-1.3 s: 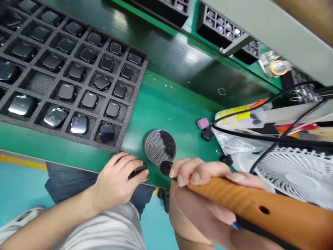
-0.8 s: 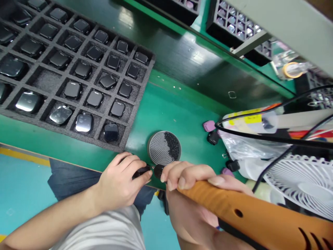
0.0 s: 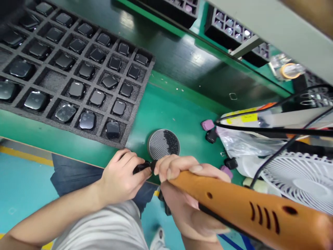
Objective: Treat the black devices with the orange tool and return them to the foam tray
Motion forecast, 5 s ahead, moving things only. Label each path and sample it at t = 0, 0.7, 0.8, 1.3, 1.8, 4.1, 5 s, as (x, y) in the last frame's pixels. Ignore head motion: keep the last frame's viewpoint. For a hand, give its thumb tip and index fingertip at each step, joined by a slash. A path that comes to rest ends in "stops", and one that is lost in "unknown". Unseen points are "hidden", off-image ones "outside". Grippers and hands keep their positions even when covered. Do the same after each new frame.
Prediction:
orange electric screwdriver: (242, 205) (259, 192) (256, 193) (244, 204) (235, 201) (257, 181) (282, 214)
black square device: (140, 167) (141, 167) (141, 167) (142, 168) (142, 169) hidden (48, 80)
black square device: (76, 89) (76, 89) (76, 89) (76, 89) (76, 89) (77, 89) (137, 167)
left hand: (146, 174)/(151, 170) (146, 180)/(150, 171) (144, 178)/(150, 171) (150, 180)/(152, 172) (151, 180)/(152, 172) (89, 82)/(78, 80) (142, 173)/(148, 168)
right hand: (250, 239)/(200, 172) (260, 222)/(217, 167) (261, 220)/(216, 167) (268, 236)/(220, 181) outside/(212, 178) (242, 194)/(225, 157) (284, 248)/(235, 177)

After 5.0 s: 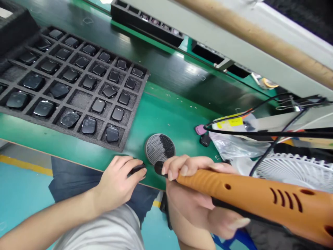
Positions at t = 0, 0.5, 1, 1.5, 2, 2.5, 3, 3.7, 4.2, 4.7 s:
orange electric screwdriver: (249, 194) (230, 189) (222, 191) (217, 188) (214, 187) (207, 190) (194, 188) (240, 176) (239, 181) (230, 185)
left hand: (140, 175)/(146, 171) (139, 175)/(146, 172) (140, 175)/(146, 171) (143, 175)/(147, 168) (143, 175)/(147, 169) (141, 175)/(146, 170) (140, 176)/(146, 170) (141, 178)/(145, 170) (143, 180)/(147, 173) (147, 180)/(147, 173)
right hand: (252, 222)/(215, 168) (228, 223)/(199, 166) (225, 224)/(195, 168) (256, 226)/(193, 166) (258, 228)/(194, 168) (240, 225)/(191, 168) (223, 230)/(180, 170) (235, 194)/(209, 155) (246, 203)/(211, 162) unknown

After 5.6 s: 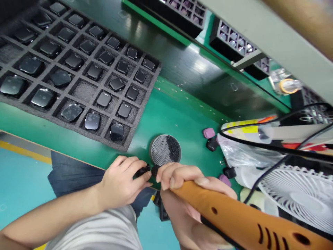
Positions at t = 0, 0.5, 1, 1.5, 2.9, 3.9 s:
orange electric screwdriver: (239, 218) (271, 202) (276, 216) (254, 218) (264, 198) (250, 215)
right hand: outside/(205, 184) (262, 219)/(230, 170) (290, 244)/(238, 183) outside/(217, 184) (253, 210)/(227, 166) outside/(217, 185)

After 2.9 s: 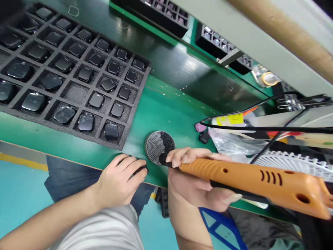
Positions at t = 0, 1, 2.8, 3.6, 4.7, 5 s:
orange electric screwdriver: (249, 181) (237, 198) hidden (248, 170) (271, 198) (253, 198)
black square device: (137, 169) (139, 169) (76, 93) stops
black square device: (96, 100) (96, 100) (96, 100) (123, 133) (139, 167) (139, 168)
left hand: (141, 178)/(147, 171) (148, 179)/(148, 171) (85, 83)/(84, 86) (122, 139)/(128, 126) (147, 175)/(150, 169) (147, 174)/(149, 170)
right hand: (240, 193)/(216, 155) (280, 243)/(207, 174) unknown

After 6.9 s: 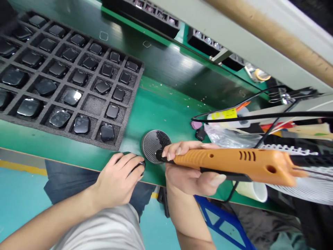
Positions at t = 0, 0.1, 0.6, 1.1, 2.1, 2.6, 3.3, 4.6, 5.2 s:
orange electric screwdriver: (229, 162) (228, 163) (231, 184) (225, 183) (218, 189) (233, 167) (232, 186) (218, 190) (227, 165)
right hand: (223, 174)/(203, 146) (225, 175)/(204, 147) (240, 212)/(200, 163) (238, 214)/(198, 162) (214, 213)/(187, 162) (230, 180)/(208, 147) (276, 223)/(211, 167) (221, 220)/(189, 164) (222, 179)/(201, 149)

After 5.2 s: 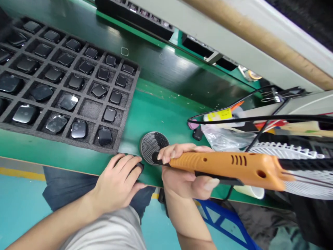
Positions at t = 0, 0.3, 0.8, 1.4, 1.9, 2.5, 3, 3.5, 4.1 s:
orange electric screwdriver: (223, 167) (225, 169) (231, 189) (224, 188) (215, 188) (216, 183) (228, 188) (239, 165) (221, 167)
black square device: (134, 166) (134, 169) (134, 169) (134, 170) (135, 170) (134, 168) (80, 105) hidden hidden
black square device: (109, 115) (109, 115) (109, 115) (109, 115) (109, 115) (109, 115) (109, 115) (109, 115) (116, 113)
left hand: (143, 180)/(141, 169) (142, 178)/(143, 171) (144, 177)/(144, 170) (144, 177)/(144, 170) (141, 177)/(144, 171) (141, 178)/(144, 170) (82, 93)/(81, 94) (112, 119)/(108, 109) (114, 118)/(117, 102)
right hand: (217, 181)/(198, 151) (219, 182)/(198, 150) (244, 221)/(200, 167) (244, 218)/(196, 166) (216, 217)/(185, 167) (223, 215)/(187, 162) (251, 218)/(208, 168) (219, 173)/(229, 144) (210, 181)/(202, 149)

